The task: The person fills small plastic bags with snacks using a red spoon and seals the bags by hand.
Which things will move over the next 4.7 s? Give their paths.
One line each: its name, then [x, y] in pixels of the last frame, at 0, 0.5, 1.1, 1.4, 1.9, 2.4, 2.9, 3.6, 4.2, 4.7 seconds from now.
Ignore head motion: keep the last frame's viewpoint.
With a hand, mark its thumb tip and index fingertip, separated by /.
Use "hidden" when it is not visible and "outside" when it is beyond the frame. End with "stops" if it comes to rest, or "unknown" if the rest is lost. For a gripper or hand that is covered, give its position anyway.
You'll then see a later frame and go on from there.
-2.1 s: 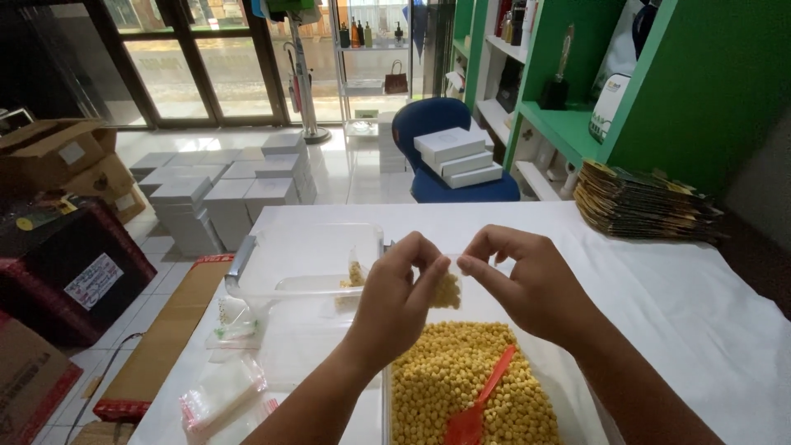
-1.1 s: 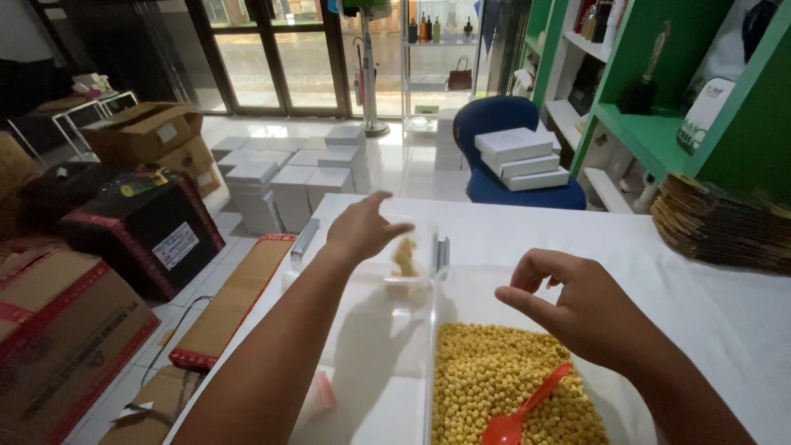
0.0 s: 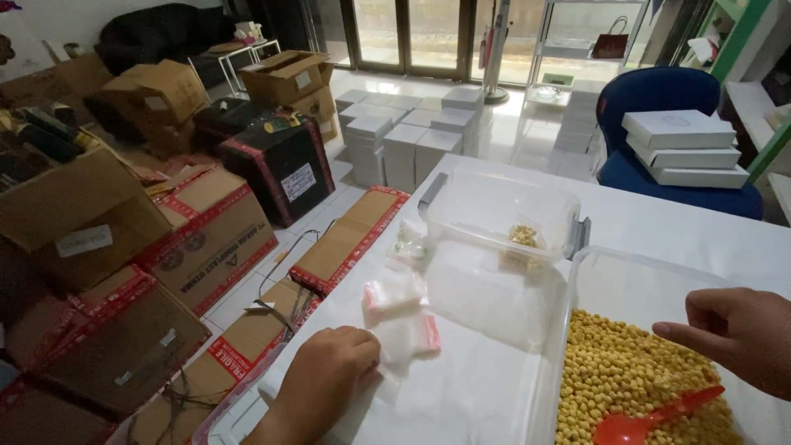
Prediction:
small clear plastic bag: [383, 361] [402, 302] [675, 242] [684, 233] [693, 288] [693, 286] [693, 283] [688, 271] [697, 271] [691, 262]
left hand: [377, 369]/[374, 365] [412, 296]/[408, 293] [721, 245]/[707, 233] [692, 227]/[649, 172] [723, 272]/[701, 273] [693, 270]/[677, 292] [680, 289]/[674, 295] [721, 296]/[755, 255] [722, 298]/[746, 254] [726, 292]/[719, 250]
right hand: [654, 327]/[709, 341] [658, 326]/[704, 342] [719, 258]/[706, 257] [741, 258]/[717, 260] [687, 284]/[688, 298] [686, 284]/[672, 293] [706, 278]/[697, 304] [712, 273]/[715, 290] [741, 256]/[726, 284] [702, 394]/[710, 416]

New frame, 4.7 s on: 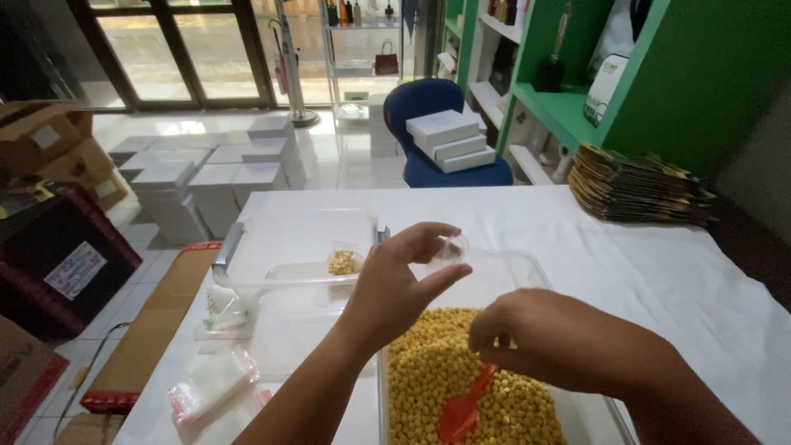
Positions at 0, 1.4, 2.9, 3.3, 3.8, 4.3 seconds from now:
small clear plastic bag: [446, 253] [445, 257] [455, 275] [456, 281] [453, 273] [447, 266]
red plastic spoon: [472, 396] [448, 356] [525, 315] [519, 264] [531, 263] [461, 410]
left hand: [472, 271]/[462, 236] [471, 275]/[462, 242] [477, 299]/[468, 260] [479, 310]/[470, 266] [475, 289]/[462, 261] [467, 261]/[454, 247]
right hand: [488, 358]/[497, 375] [467, 352]/[476, 352] [532, 311]/[547, 319] [532, 257]/[545, 266] [547, 268]/[566, 263] [483, 399]/[487, 421]

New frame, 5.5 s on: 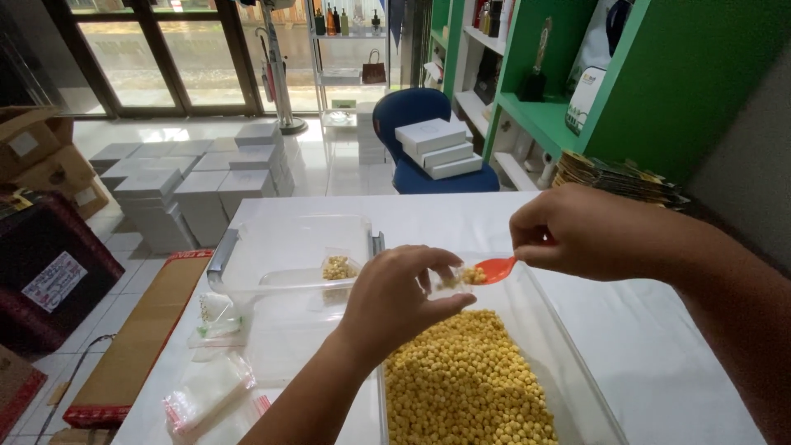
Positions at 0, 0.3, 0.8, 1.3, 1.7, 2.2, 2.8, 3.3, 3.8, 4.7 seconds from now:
small clear plastic bag: [449, 281] [449, 285] [439, 271] [433, 261] [441, 274] [443, 283] [446, 279] [442, 288] [444, 295] [446, 284]
red plastic spoon: [508, 263] [514, 263] [514, 286] [462, 407] [505, 339] [508, 264] [512, 260] [502, 258] [480, 415] [480, 415]
left hand: [474, 300]/[462, 270] [475, 303]/[462, 269] [454, 252]/[450, 247] [453, 253]/[445, 245] [473, 292]/[457, 262] [470, 302]/[460, 263] [469, 293]/[455, 262] [471, 305]/[462, 270] [472, 294]/[439, 281] [436, 264]/[435, 266]
right hand: [515, 259]/[534, 272] [520, 258]/[540, 271] [545, 291]/[546, 305] [482, 393]/[492, 406] [513, 337]/[521, 345] [519, 262]/[530, 278] [523, 259]/[535, 274] [516, 256]/[543, 274] [458, 355]/[487, 364] [458, 257]/[459, 266]

